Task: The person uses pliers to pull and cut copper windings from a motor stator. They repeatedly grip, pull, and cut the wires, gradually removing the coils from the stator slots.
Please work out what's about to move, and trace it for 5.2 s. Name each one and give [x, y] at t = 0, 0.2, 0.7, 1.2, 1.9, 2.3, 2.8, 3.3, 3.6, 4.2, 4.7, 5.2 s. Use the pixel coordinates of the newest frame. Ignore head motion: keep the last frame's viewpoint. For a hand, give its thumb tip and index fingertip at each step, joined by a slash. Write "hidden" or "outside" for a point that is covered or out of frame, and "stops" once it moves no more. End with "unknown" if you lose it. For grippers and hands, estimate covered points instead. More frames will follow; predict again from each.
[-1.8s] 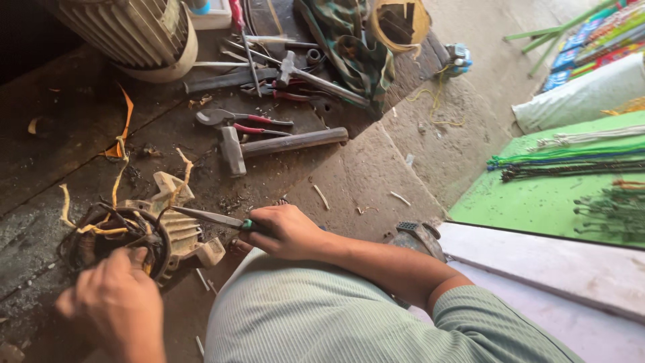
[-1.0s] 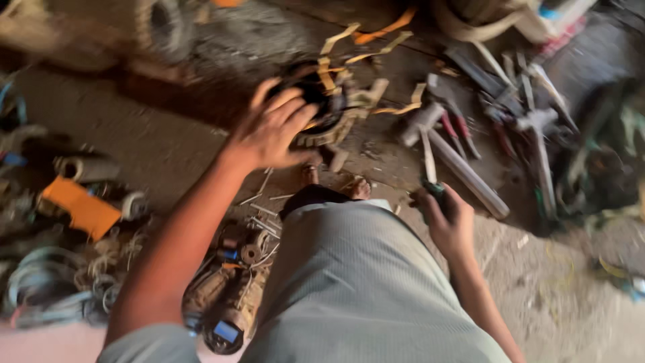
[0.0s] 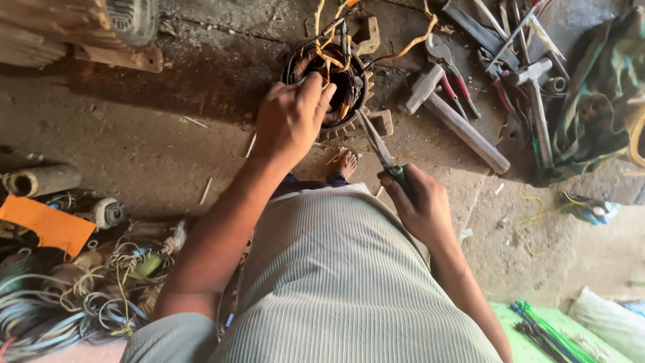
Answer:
green-handled long-nose pliers: [388, 161] [382, 163] [371, 151] [375, 149] [380, 169] [352, 173] [369, 192] [376, 166] [354, 171] [363, 172] [373, 175] [415, 163]
motor stator with copper windings and lead wires: [328, 89] [328, 92] [329, 93] [328, 87] [330, 94] [328, 90] [329, 96] [333, 93] [332, 94] [337, 95] [347, 109] [313, 93]
left hand: [334, 88]/[322, 97] [312, 96]/[318, 80] [310, 77]/[310, 50] [308, 74]/[307, 55] [315, 82]/[321, 43] [307, 73]/[313, 42] [315, 90]/[317, 57] [305, 21]/[334, 14] [305, 26]/[326, 21] [312, 29]/[329, 32] [334, 48]/[344, 46] [390, 107]/[337, 32]
right hand: [386, 183]/[389, 184] [381, 178]/[393, 182] [357, 153]/[356, 160] [376, 163]/[374, 168] [382, 184]/[398, 192] [343, 179]/[355, 181] [367, 206]/[375, 216] [373, 183]/[391, 190] [348, 184]/[352, 179] [354, 181]/[359, 174] [365, 186]/[373, 178] [406, 167]/[411, 158]

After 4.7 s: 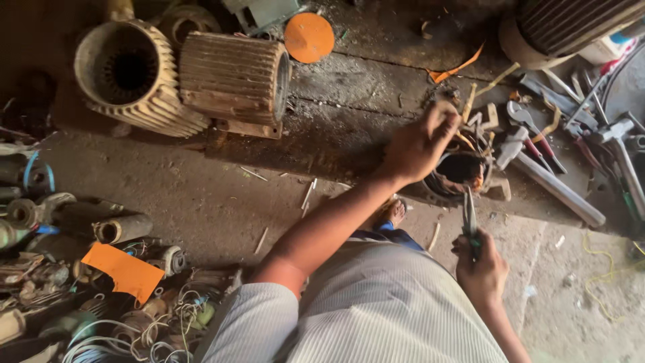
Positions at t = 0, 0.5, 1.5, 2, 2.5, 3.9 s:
green-handled long-nose pliers: [471, 228] [505, 216] [536, 155] [538, 182] [495, 199] [495, 202]
motor stator with copper windings and lead wires: [457, 168] [436, 156] [427, 146] [437, 143] [444, 152] [443, 148]
left hand: [451, 120]/[449, 116] [517, 168]/[463, 109] [471, 116]/[446, 99] [475, 103]/[453, 107] [438, 148]/[426, 143] [491, 172]/[469, 159]
right hand: [463, 238]/[470, 231] [497, 220]/[499, 211] [530, 168]/[536, 152] [532, 195]/[530, 185] [497, 217]/[497, 195] [504, 217]/[518, 196]

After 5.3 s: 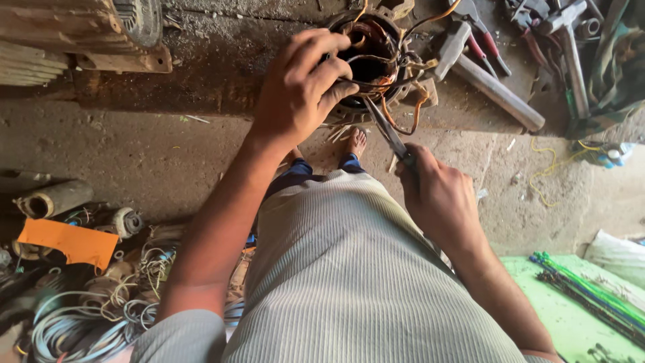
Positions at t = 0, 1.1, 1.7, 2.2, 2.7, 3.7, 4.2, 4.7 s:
green-handled long-nose pliers: [400, 150] [394, 165] [405, 160] [406, 152] [380, 139] [435, 101] [485, 119] [478, 102]
left hand: [356, 85]/[347, 70] [351, 119]/[363, 88] [358, 123]/[357, 100] [359, 122]/[370, 100] [363, 85]/[359, 64] outside/[340, 14] [372, 50]/[353, 64] [271, 7]/[284, 16]
right hand: [402, 169]/[408, 153] [388, 182]/[396, 166] [402, 176]/[412, 157] [406, 169]/[417, 165] [370, 140]/[377, 130] [416, 136]/[414, 103] [467, 135]/[468, 118] [464, 107]/[457, 100]

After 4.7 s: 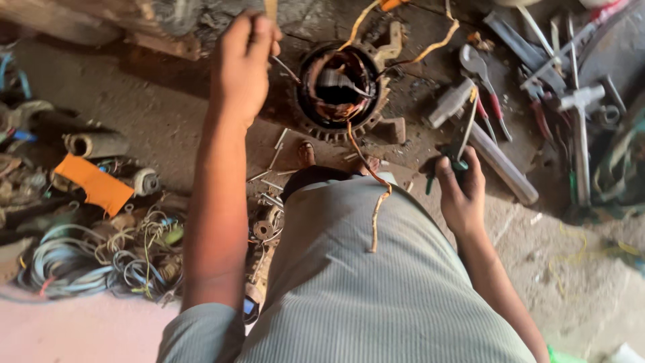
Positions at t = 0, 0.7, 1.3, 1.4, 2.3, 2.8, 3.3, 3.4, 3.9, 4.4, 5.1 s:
green-handled long-nose pliers: [459, 156] [471, 162] [428, 159] [427, 162] [335, 151] [409, 70] [420, 53] [410, 71] [436, 161] [423, 174] [428, 164]
left hand: [269, 24]/[280, 34] [233, 72]/[228, 66] [301, 71]/[291, 65] [300, 80]/[290, 67] [278, 101]/[277, 89] [291, 99]/[288, 86] [256, 100]/[277, 106] [258, 98]/[278, 100] [293, 139]/[294, 128] [336, 121]/[336, 106] [327, 141]/[324, 123]
right hand: [442, 158]/[440, 150] [452, 185]/[474, 151] [412, 178]/[428, 148] [409, 180]/[430, 150] [325, 165]/[341, 136] [370, 86]/[414, 70] [388, 64]/[426, 33] [381, 91]/[415, 67] [420, 182]/[442, 144] [407, 188]/[424, 162] [412, 184]/[429, 154]

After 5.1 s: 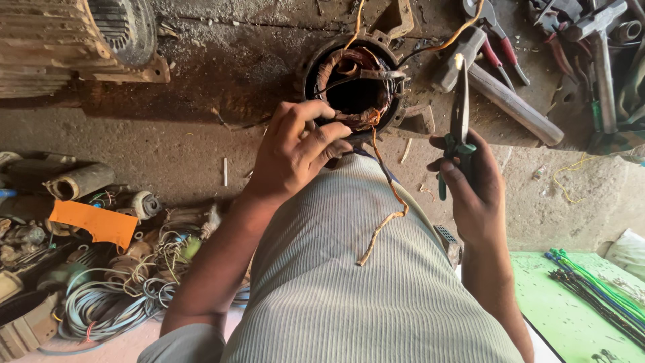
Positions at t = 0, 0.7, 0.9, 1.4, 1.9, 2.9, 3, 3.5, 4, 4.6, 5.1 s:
green-handled long-nose pliers: [458, 140] [442, 145] [444, 147] [440, 146] [439, 148] [450, 144] [454, 143] [442, 141] [444, 145] [438, 141] [437, 142]
left hand: [350, 147]/[343, 130] [292, 71]/[285, 70] [284, 84]/[281, 83] [286, 89]/[282, 85] [355, 139]/[350, 115] [328, 164]/[338, 150] [329, 164]/[338, 152] [320, 118]/[315, 95] [381, 157]/[380, 115] [326, 67]/[334, 47] [341, 42]/[343, 37]
right hand: [445, 166]/[456, 129] [433, 171]/[444, 135] [435, 173]/[447, 139] [433, 173]/[445, 138] [433, 171]/[445, 139] [444, 160]/[451, 134] [444, 161]/[451, 131] [439, 163]/[444, 135] [441, 168]/[446, 136] [438, 165]/[441, 132] [436, 166]/[441, 133]

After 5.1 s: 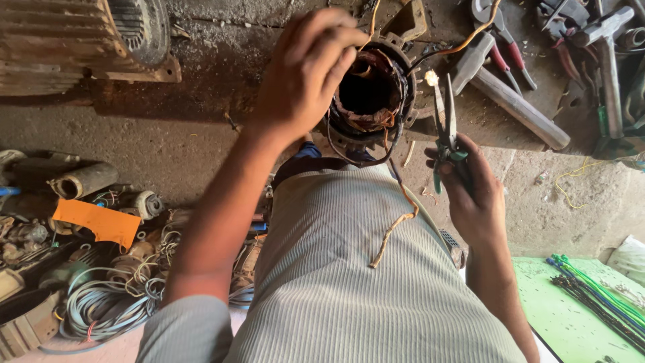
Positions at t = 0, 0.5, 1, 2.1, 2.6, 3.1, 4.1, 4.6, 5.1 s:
green-handled long-nose pliers: [446, 144] [449, 155] [465, 133] [475, 154] [422, 156] [415, 166] [408, 172] [383, 165] [403, 182]
motor stator with copper windings and lead wires: [366, 91] [366, 91] [368, 91] [391, 81] stops
left hand: [356, 45]/[357, 39] [328, 145]/[359, 100] [356, 105]/[333, 109] [345, 97]/[338, 89] [360, 47]/[358, 28] unknown
right hand: [445, 168]/[450, 136] [448, 180]/[454, 150] [460, 158]/[470, 127] [475, 174]/[478, 144] [430, 178]/[432, 151] [419, 184]/[428, 167] [407, 194]/[419, 175] [377, 188]/[390, 175] [400, 204]/[414, 215]

